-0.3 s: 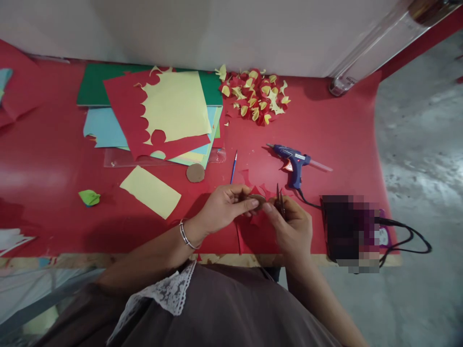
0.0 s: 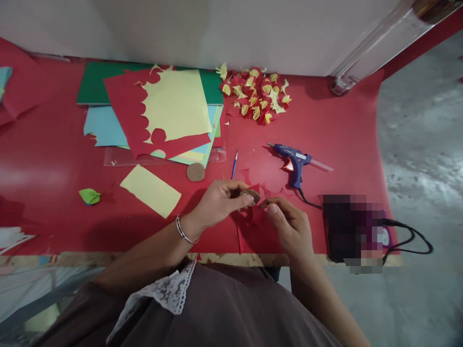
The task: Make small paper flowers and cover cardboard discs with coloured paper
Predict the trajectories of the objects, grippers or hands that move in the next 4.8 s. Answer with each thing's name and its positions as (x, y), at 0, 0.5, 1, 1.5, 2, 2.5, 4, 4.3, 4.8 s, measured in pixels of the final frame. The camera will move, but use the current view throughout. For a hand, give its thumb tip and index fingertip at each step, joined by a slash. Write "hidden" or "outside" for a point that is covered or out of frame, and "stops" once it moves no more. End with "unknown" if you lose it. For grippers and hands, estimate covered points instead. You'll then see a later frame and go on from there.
brown cardboard disc: (251, 196) (255, 203) (254, 205) (252, 206) (249, 205) (249, 200) (260, 207) (260, 208) (250, 190)
small metal scissors: (268, 201) (267, 207) (268, 207) (267, 209) (267, 205) (266, 203) (268, 206) (271, 207) (281, 202)
left hand: (260, 199)/(252, 200) (261, 209)/(252, 209) (260, 211)/(252, 212) (253, 212)/(245, 217) (250, 210)/(245, 214) (258, 204)/(255, 203) (266, 208)/(252, 204) (267, 208)/(253, 204) (258, 190)/(247, 192)
right hand: (267, 204)/(259, 212) (261, 209)/(260, 222) (263, 211)/(263, 226) (261, 213)/(260, 226) (263, 208)/(265, 223) (261, 208)/(257, 215) (265, 210)/(258, 218) (267, 209)/(260, 219) (277, 206)/(271, 216)

